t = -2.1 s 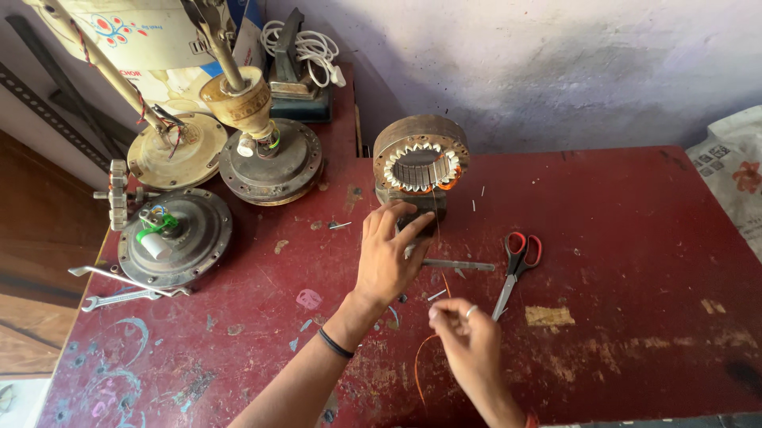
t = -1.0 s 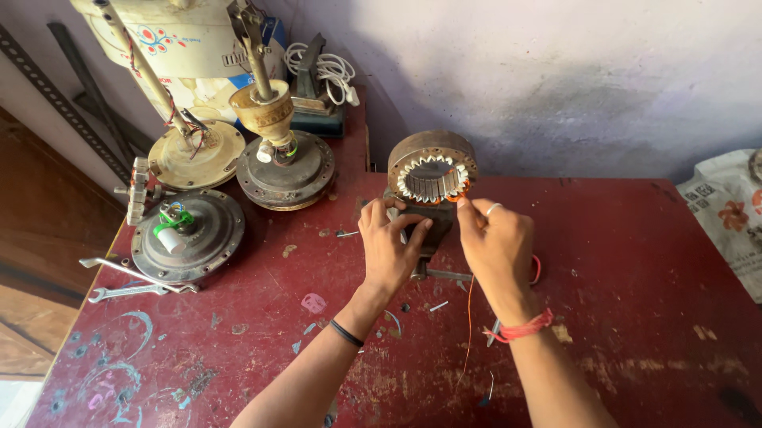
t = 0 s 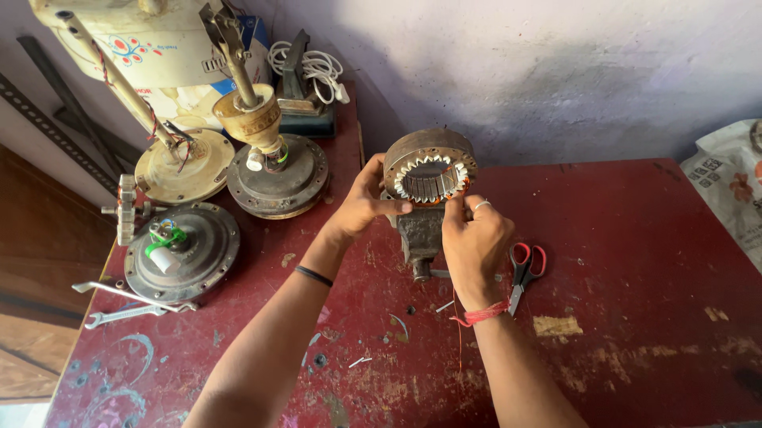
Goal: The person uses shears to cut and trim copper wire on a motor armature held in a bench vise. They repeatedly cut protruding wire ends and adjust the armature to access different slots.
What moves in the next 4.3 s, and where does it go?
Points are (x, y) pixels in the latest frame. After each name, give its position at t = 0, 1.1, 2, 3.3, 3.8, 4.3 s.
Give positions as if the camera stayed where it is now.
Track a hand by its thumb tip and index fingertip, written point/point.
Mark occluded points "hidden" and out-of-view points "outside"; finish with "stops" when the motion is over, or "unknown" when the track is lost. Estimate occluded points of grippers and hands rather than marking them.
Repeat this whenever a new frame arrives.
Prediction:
thin copper wire strand: (456, 308) (457, 337) (453, 333) (430, 290) stops
left hand: (411, 210)/(406, 163) (418, 211)/(426, 178) (422, 209)/(426, 177) (419, 209)/(417, 169) (417, 211)/(414, 171) (416, 210)/(418, 178)
right hand: (456, 195)/(458, 215) (443, 200)/(444, 204) (437, 202)/(440, 202) (430, 213)/(431, 203) stops

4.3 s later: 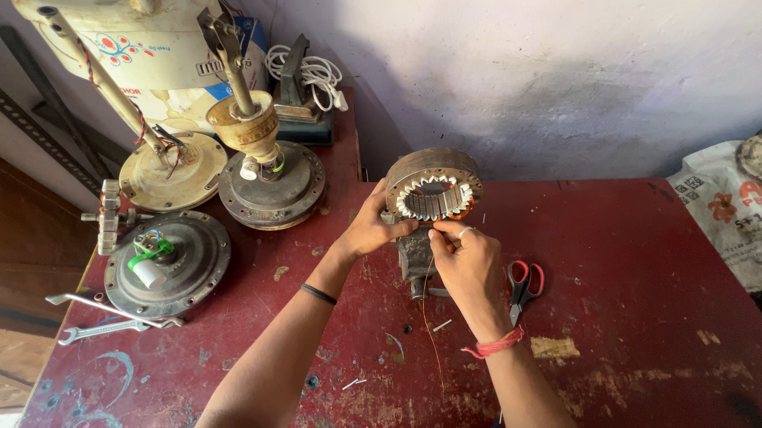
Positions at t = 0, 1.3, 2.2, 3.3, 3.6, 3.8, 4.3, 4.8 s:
thin copper wire strand: (425, 311) (426, 305) (426, 305) (450, 331) (451, 247) (452, 306) (430, 329) (454, 294)
right hand: (433, 233)/(436, 224) (448, 222)/(464, 211) (439, 225)/(439, 191) (453, 242)/(466, 233) (454, 262)/(455, 259) (459, 332)/(456, 331) (461, 243)/(471, 234) (457, 312)/(457, 312)

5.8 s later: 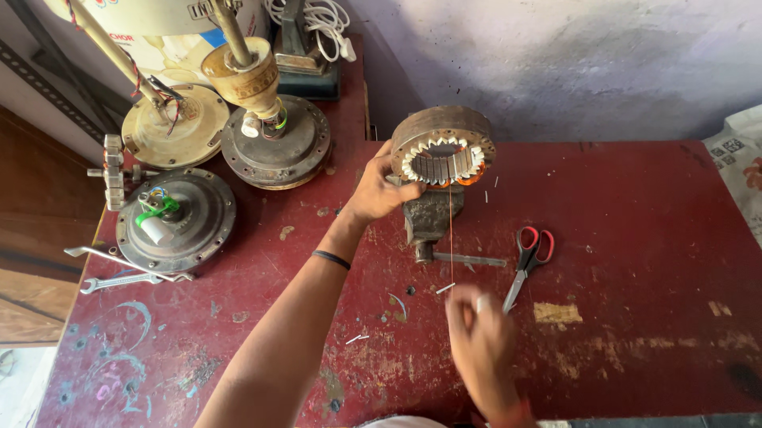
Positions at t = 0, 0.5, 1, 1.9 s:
thin copper wire strand: (451, 273) (440, 291) (452, 284) (452, 277)
right hand: (456, 300)/(454, 301) (447, 217)/(462, 206) (452, 342)/(453, 341) (452, 302)/(456, 300)

